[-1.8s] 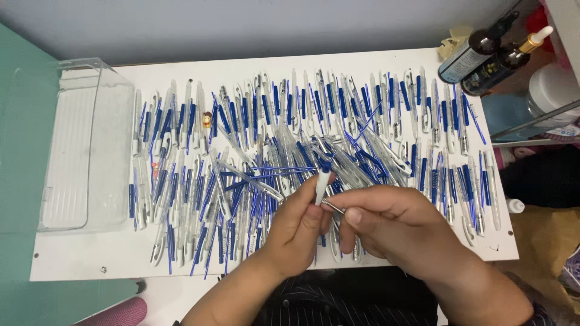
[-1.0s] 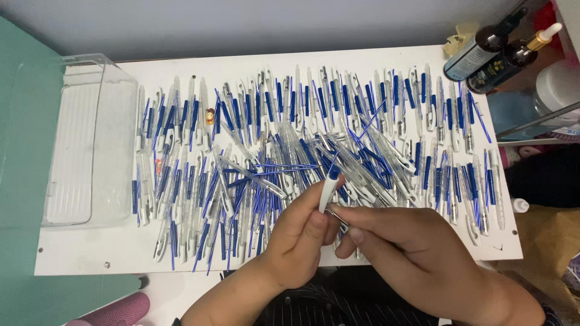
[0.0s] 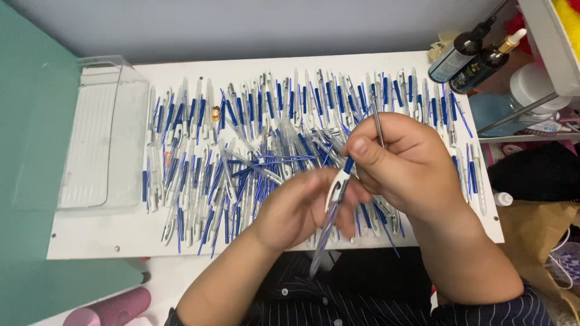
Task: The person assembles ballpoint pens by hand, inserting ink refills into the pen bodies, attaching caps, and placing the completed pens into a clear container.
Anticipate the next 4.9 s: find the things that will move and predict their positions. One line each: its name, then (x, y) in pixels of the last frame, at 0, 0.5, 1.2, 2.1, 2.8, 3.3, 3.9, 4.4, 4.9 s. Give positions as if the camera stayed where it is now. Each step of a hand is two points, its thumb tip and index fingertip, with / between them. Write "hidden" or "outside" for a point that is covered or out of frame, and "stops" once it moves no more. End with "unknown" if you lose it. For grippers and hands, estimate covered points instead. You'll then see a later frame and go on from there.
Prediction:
clear pen barrel with white clip: (330, 216) (321, 198) (320, 190) (328, 203) (288, 192) hidden hidden (272, 174) (333, 167)
thin metal tool: (378, 125) (373, 118) (344, 178) (374, 162) hidden hidden hidden hidden hidden
blue pen plunger: (349, 165) (342, 151) (333, 140) (348, 161) (296, 154) (307, 146) (335, 158) hidden hidden
left hand: (326, 178)/(360, 187) (332, 160)/(347, 161) (324, 153)/(344, 141) (333, 176)/(350, 162) (293, 169)/(308, 176) (298, 163)/(312, 158) (317, 172)/(335, 171) (262, 151)/(283, 148) (283, 153)/(289, 153)
right hand: (354, 142)/(353, 155) (346, 127)/(343, 136) (352, 186)/(350, 210) (369, 177)/(362, 158) outside unknown

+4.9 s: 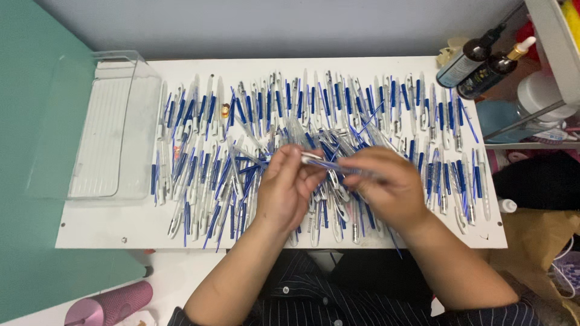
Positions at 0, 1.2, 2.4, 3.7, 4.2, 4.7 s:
clear pen barrel with white clip: (343, 168) (361, 164) hidden hidden hidden hidden
left hand: (293, 153)/(298, 153) (315, 181)/(323, 175) (155, 225)/(151, 222) (302, 165)/(299, 148) (324, 145)/(324, 131) (325, 151)/(328, 138)
right hand: (342, 179)/(338, 162) (369, 121)/(361, 132) (361, 144)/(376, 132) (371, 159)/(371, 157) (364, 165)/(367, 162) (361, 161)/(364, 158)

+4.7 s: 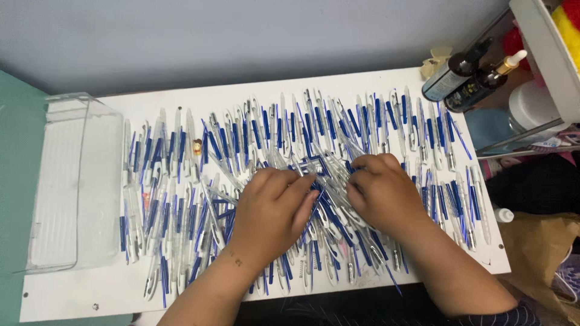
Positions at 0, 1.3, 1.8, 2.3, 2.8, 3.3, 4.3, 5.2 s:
clear pen barrel with white clip: hidden (328, 202) (281, 188) (296, 174) (294, 165) (310, 182) (294, 168) (307, 183)
left hand: (310, 192)/(313, 177) (288, 221)/(307, 198) (275, 205)/(283, 184) (292, 186)/(299, 169) (290, 178)/(302, 170) (302, 194)/(314, 183) (290, 182)/(299, 168) (303, 197)/(313, 182)
right hand: (351, 189)/(354, 185) (349, 217)/(346, 185) (341, 171)/(336, 155) (345, 178)/(341, 170) (345, 175)/(344, 169) (342, 163)/(350, 150) (313, 220)/(301, 218) (363, 144)/(370, 139)

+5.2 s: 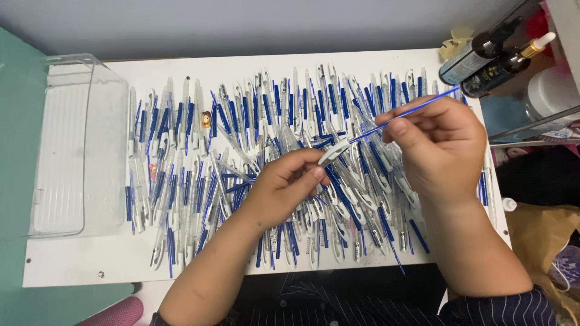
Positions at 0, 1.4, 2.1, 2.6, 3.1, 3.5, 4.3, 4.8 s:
clear pen barrel with white clip: (324, 160) (310, 144) (311, 144) (316, 147) (321, 152) (321, 162) (314, 180) (306, 184)
blue ink refill: (404, 113) hidden hidden hidden hidden hidden hidden (324, 164)
blue pen plunger: hidden hidden hidden (344, 119) (368, 114) (351, 125) (340, 138) (347, 131)
left hand: (320, 175)/(330, 160) (306, 155)/(314, 143) (306, 155)/(313, 142) (312, 160)/(320, 146) (319, 166)/(322, 151) (320, 175)/(321, 158) (317, 188)/(326, 159) (315, 187)/(325, 150)
right hand: (390, 120)/(397, 116) (328, 160)/(331, 158) (329, 159)/(334, 157) (352, 125)/(347, 103) (383, 102)/(377, 101) (365, 110)/(359, 111) (344, 124)/(341, 125) (353, 117)/(349, 118)

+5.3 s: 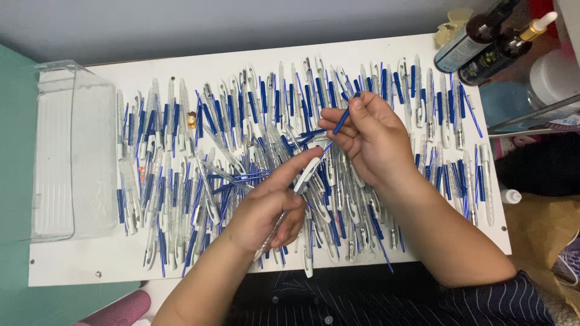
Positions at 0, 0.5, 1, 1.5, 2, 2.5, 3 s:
blue ink refill: (315, 163) (316, 165) (299, 191) (289, 199) (284, 204) (283, 207) (281, 208)
blue pen plunger: (345, 115) (343, 121) (331, 133) (323, 136) (316, 144) (323, 146) (315, 154)
left hand: (295, 205)/(318, 150) (294, 208)/(320, 151) (301, 207)/(313, 144) (297, 191)/(327, 165) (295, 190)/(319, 159) (294, 188)/(323, 161) (287, 180)/(319, 167)
right hand: (361, 100)/(355, 103) (358, 107)/(349, 108) (343, 121)/(339, 119) (328, 136)/(326, 125) (319, 143)/(311, 139) (328, 142)/(323, 136) (319, 153)/(309, 146)

